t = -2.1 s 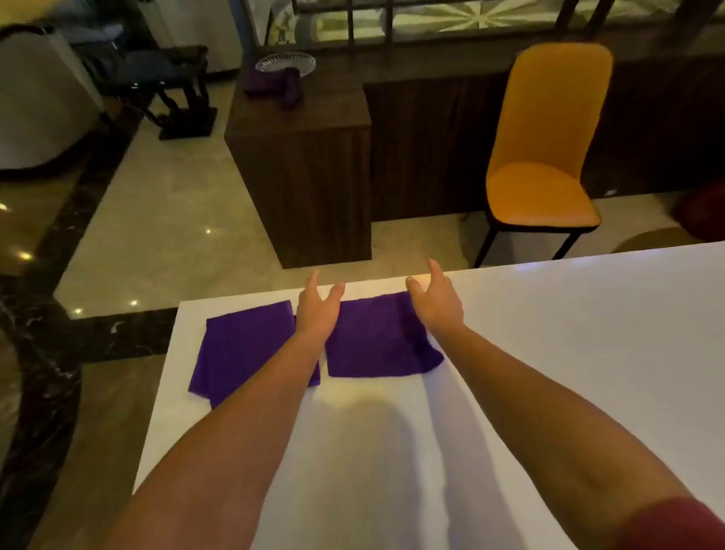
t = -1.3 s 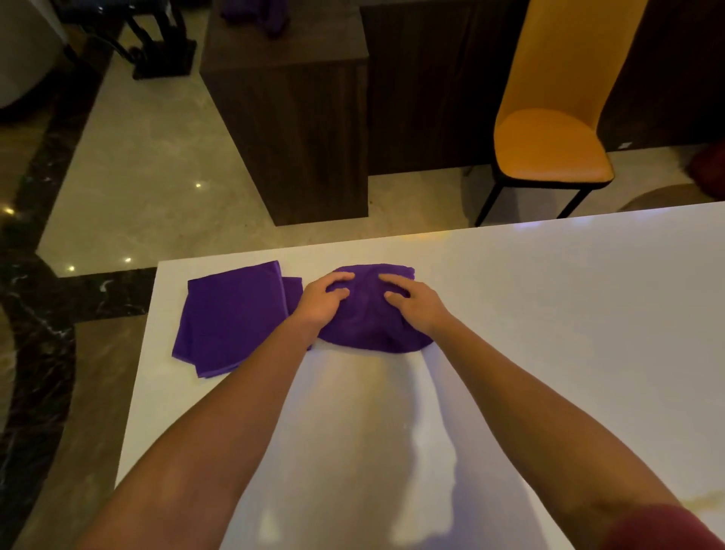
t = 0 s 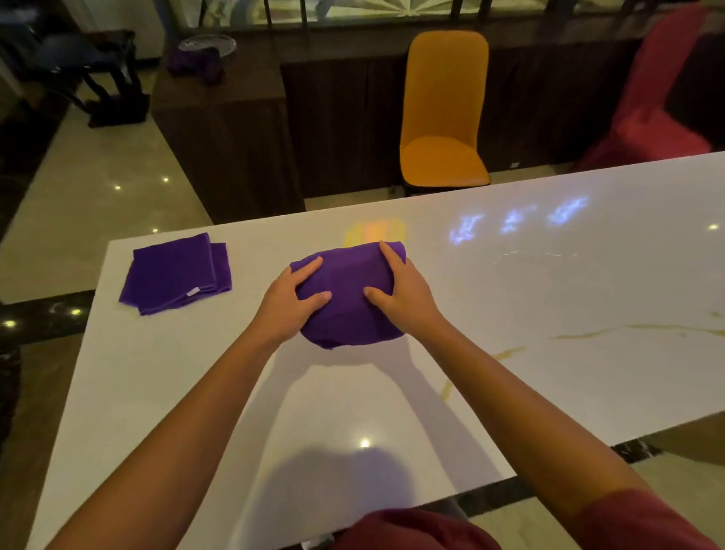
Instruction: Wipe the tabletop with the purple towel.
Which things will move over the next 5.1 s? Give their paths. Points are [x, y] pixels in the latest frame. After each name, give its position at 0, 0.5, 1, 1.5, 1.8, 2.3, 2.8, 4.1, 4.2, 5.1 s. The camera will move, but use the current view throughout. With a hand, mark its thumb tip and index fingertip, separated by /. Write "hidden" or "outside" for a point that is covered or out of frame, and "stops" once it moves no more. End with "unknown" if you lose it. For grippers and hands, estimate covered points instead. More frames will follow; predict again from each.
small purple towel: [349, 295] [409, 235] [423, 285] [420, 284] [395, 262] [439, 285] [447, 264] [491, 232] [504, 243] [507, 249]
left hand: [328, 288]/[318, 254] [383, 249]/[370, 228] [390, 297]/[385, 278] [359, 311]/[339, 300] [358, 310]/[338, 299] [359, 310]/[335, 299] [401, 299]/[377, 292] [451, 264]/[425, 262] stops
right hand: [364, 283]/[382, 241] [418, 236]/[420, 210] [441, 290]/[438, 262] [396, 284]/[402, 264] [368, 265]/[373, 244] [415, 296]/[409, 274] [422, 272]/[418, 252] [467, 237]/[462, 220] [482, 250]/[475, 235] [487, 258]/[477, 241]

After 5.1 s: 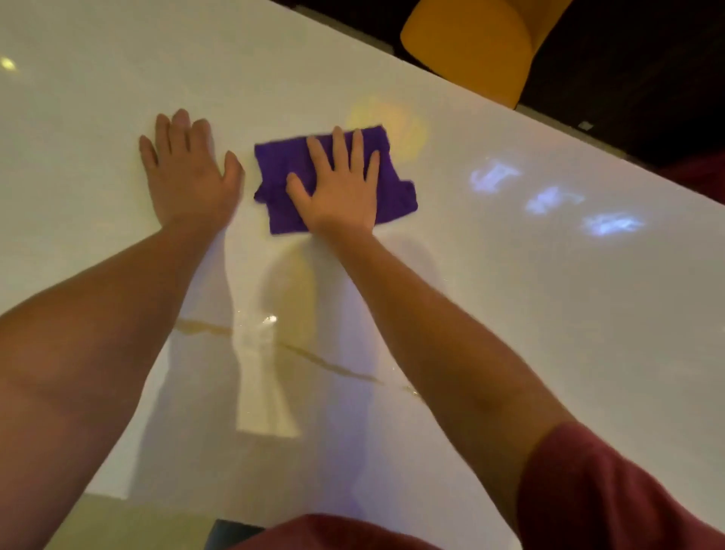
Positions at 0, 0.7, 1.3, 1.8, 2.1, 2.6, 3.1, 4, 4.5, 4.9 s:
small purple towel: [331, 180] [420, 201] [454, 269] [442, 241] [506, 361] [539, 260] [549, 334] [596, 384] [564, 446] [429, 357]
left hand: [225, 155]/[197, 127] [335, 199]/[305, 174] [331, 202]/[304, 172] [331, 203]/[304, 172] [338, 206]/[311, 173] [473, 253]/[446, 218] [468, 256]/[443, 221] [474, 250]/[445, 222] [326, 436]/[277, 433] [320, 435]/[272, 430]
right hand: [293, 176]/[317, 145] [390, 195]/[405, 166] [422, 261]/[442, 231] [412, 236]/[431, 205] [476, 357]/[489, 319] [517, 253]/[529, 223] [520, 333]/[530, 296] [573, 376]/[584, 343] [527, 476]/[520, 414] [395, 393]/[391, 334]

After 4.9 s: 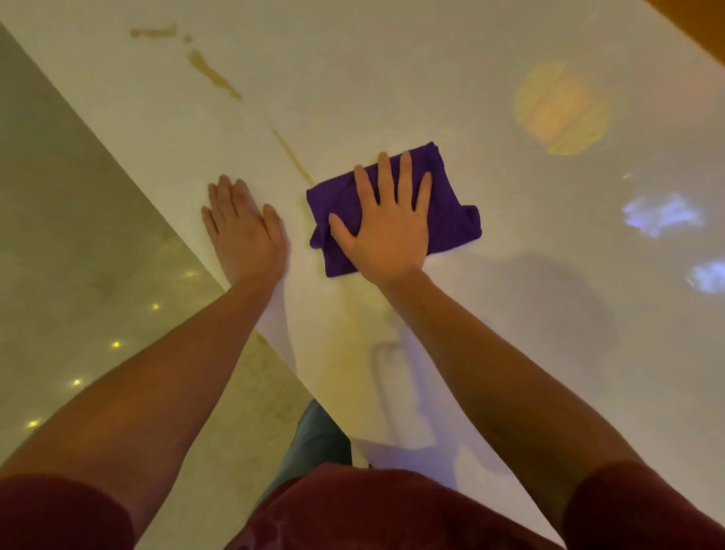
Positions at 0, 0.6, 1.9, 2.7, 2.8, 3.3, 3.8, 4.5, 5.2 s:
small purple towel: [389, 210] [403, 327] [259, 170] [214, 110] [217, 142] [171, 20] outside [203, 54] outside
left hand: [260, 208]/[231, 185] [259, 208]/[231, 184] [139, 127]/[123, 114] [129, 129]/[123, 109] [92, 101]/[90, 81] [67, 2]/outside [81, 10]/outside outside outside
right hand: [335, 210]/[366, 170] [353, 327]/[383, 281] [213, 176]/[243, 133] [171, 118]/[200, 79] [177, 147]/[208, 110] [125, 18]/outside outside [163, 58]/[187, 24] outside

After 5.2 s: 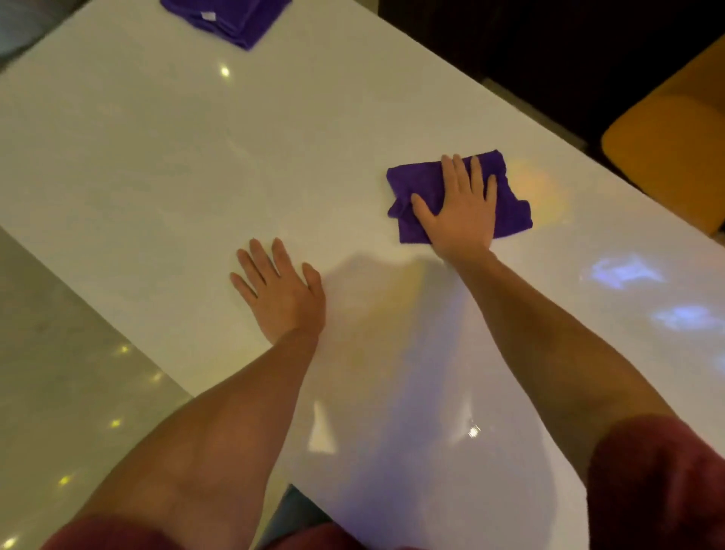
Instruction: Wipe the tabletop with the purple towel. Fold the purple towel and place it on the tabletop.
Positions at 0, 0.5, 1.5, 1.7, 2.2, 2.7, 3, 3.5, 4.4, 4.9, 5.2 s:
small purple towel: [455, 198] [484, 391] [409, 398] [349, 364] [257, 272] [284, 163] [292, 102] [327, 40] [331, 47] stops
purple towel with white tag: [224, 16] [224, 16] [224, 16] [224, 16] [224, 16] [224, 16] [224, 16] [224, 16] outside [215, 8] [213, 23]
left hand: [302, 271]/[273, 248] [325, 292]/[302, 259] [361, 380]/[391, 361] [314, 343]/[325, 318] [212, 241]/[232, 207] [244, 139]/[261, 109] [258, 76]/[274, 52] [299, 17]/[313, 1] outside outside outside
right hand: [419, 192]/[448, 162] [444, 382]/[483, 348] [473, 393]/[471, 355] [411, 366]/[427, 323] [297, 285]/[333, 250] [319, 172]/[354, 145] [326, 106]/[358, 84] [348, 39]/[375, 18] outside outside [226, 1]/outside

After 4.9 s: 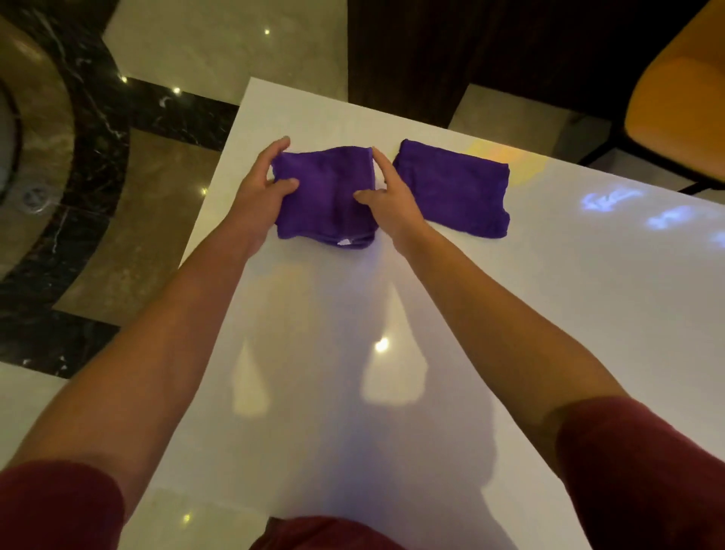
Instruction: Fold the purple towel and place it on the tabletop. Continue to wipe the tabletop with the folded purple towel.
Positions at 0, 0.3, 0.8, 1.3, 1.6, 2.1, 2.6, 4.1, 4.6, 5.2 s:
purple towel with white tag: [325, 195] [398, 250] [540, 354] [547, 389] [546, 378] [453, 299] [527, 419] [599, 367] [600, 299] [654, 313]
left hand: [295, 182]/[295, 142] [373, 220]/[392, 209] [539, 393]/[536, 355] [468, 429]/[456, 396] [403, 427]/[375, 401] [393, 423]/[362, 401] [388, 426]/[361, 406] [408, 441]/[375, 423] [540, 388]/[512, 366] [588, 353]/[545, 340]
right hand: [358, 192]/[374, 152] [451, 249]/[443, 217] [614, 371]/[603, 314] [622, 390]/[627, 349] [536, 391]/[560, 355] [432, 319]/[442, 278] [523, 455]/[511, 411] [594, 390]/[593, 351] [603, 323]/[597, 284] [659, 332]/[654, 295]

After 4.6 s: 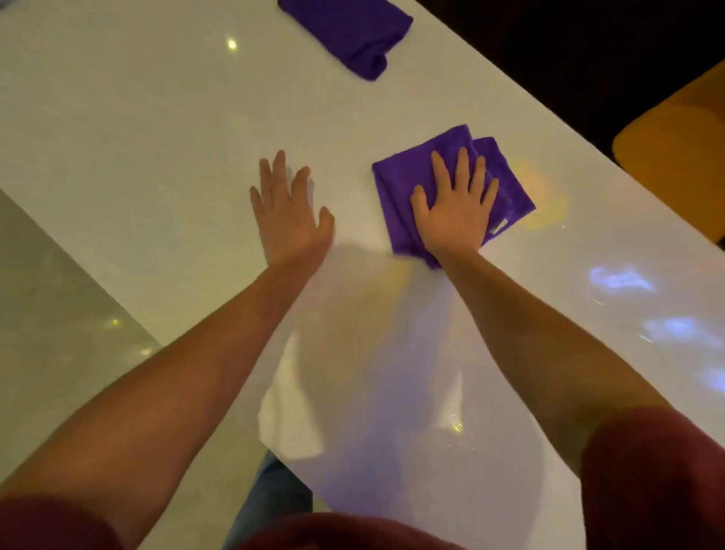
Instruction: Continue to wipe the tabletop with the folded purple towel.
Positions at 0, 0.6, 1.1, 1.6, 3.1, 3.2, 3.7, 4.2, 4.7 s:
purple towel with white tag: [449, 196] [502, 237] [501, 272] [528, 291] [648, 290] [643, 335] [624, 429] [622, 297] [691, 536]
left hand: [319, 210]/[299, 170] [391, 212]/[361, 187] [390, 215]/[361, 188] [391, 214]/[360, 189] [539, 294]/[517, 255] [539, 294]/[517, 255] [539, 293]/[514, 254] [542, 297]/[517, 257] [648, 381]/[624, 344]
right hand: [418, 187]/[440, 159] [473, 229]/[493, 200] [475, 263]/[499, 235] [500, 283]/[526, 259] [628, 274]/[647, 252] [620, 320]/[639, 294] [595, 411]/[617, 380] [606, 289]/[620, 259] [661, 523]/[674, 482]

